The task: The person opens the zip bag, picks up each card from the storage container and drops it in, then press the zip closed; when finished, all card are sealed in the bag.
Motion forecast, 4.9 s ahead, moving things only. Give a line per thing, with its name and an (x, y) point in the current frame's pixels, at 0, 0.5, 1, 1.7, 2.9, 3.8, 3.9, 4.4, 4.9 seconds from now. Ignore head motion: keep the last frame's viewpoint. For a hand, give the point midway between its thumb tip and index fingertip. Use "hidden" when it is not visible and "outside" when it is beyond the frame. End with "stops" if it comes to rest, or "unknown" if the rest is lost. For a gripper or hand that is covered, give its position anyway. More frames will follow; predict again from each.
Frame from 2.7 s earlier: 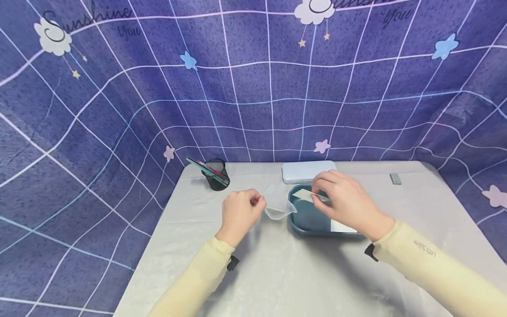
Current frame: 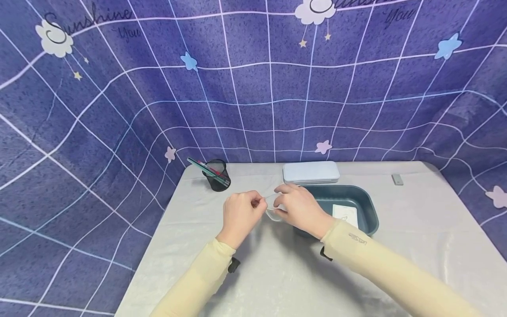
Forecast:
small white paper card: (345, 216) (345, 216) (345, 216) (345, 216) (342, 212) (343, 211) (342, 212) (331, 197) (310, 198)
right hand: (270, 210) (283, 199) (316, 196) (336, 211) (333, 207) (340, 205) (340, 205) (330, 195) (310, 195)

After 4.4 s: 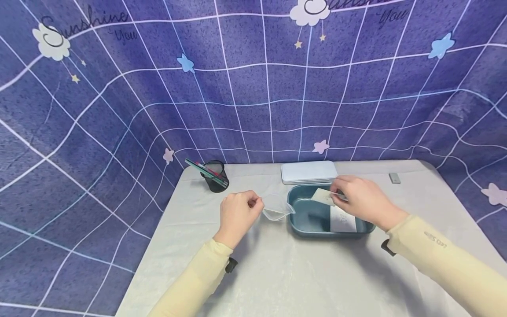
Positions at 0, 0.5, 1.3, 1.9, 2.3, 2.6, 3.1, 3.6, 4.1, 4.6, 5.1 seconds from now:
small white paper card: (324, 196) (299, 195) (279, 204) (274, 207) (271, 210) hidden hidden hidden hidden hidden hidden
right hand: (327, 195) (307, 195) (288, 204) (278, 207) (274, 210) (273, 211) (274, 208) (294, 196) (324, 195) (334, 202) (334, 213)

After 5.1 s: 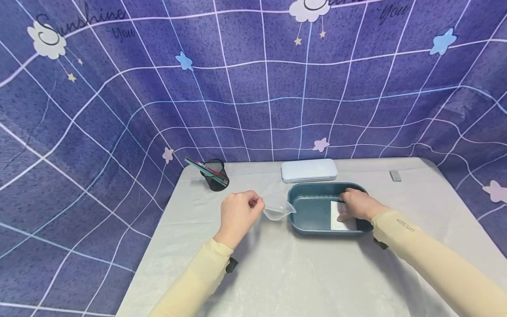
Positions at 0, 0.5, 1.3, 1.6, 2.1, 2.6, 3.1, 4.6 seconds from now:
small white paper card: (342, 216) (343, 214) (343, 212) (342, 213) (341, 216) hidden (302, 200) (277, 210)
right hand: (334, 212) (334, 211) (335, 203) (339, 201) (337, 203) (322, 192) (303, 195) (273, 206)

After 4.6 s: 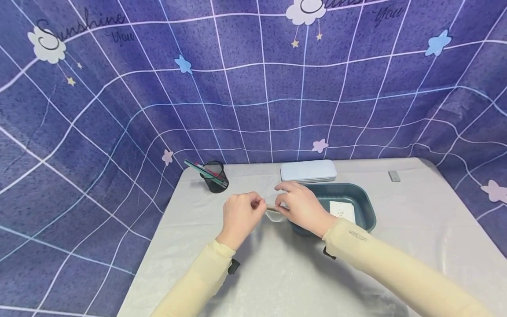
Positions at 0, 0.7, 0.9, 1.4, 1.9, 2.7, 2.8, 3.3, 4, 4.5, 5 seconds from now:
small white paper card: (342, 212) (342, 212) (342, 212) (342, 212) (342, 212) (342, 212) (342, 212) (336, 214) (339, 214) (338, 213) (330, 205)
right hand: (272, 207) (270, 210) (270, 210) (281, 203) (309, 194) (334, 215) (334, 218) (333, 216) (333, 206) (339, 202) (331, 198)

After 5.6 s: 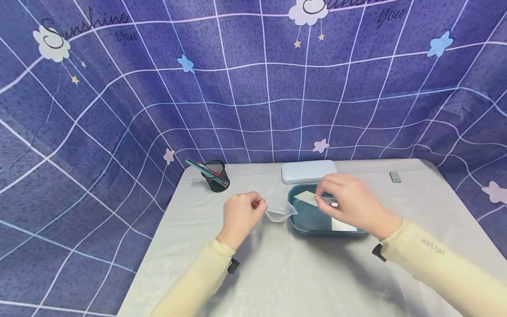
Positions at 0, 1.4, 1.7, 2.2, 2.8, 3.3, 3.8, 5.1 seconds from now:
small white paper card: (308, 198) (275, 207) (272, 208) hidden hidden hidden hidden hidden
right hand: (314, 198) (276, 207) (272, 209) (272, 210) (277, 210) (289, 204) (313, 197) (334, 213)

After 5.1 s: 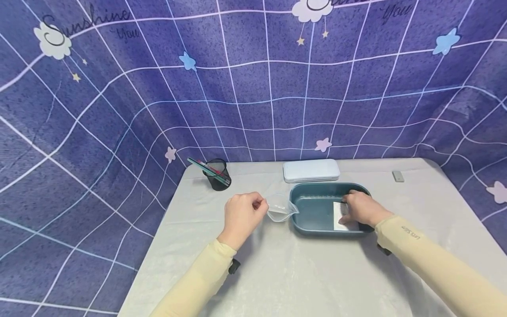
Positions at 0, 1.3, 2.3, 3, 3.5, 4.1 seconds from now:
small white paper card: (343, 216) (342, 214) (337, 206) hidden (285, 208) (275, 206)
right hand: (336, 213) (335, 204) (333, 197) (307, 198) (288, 203) (278, 205)

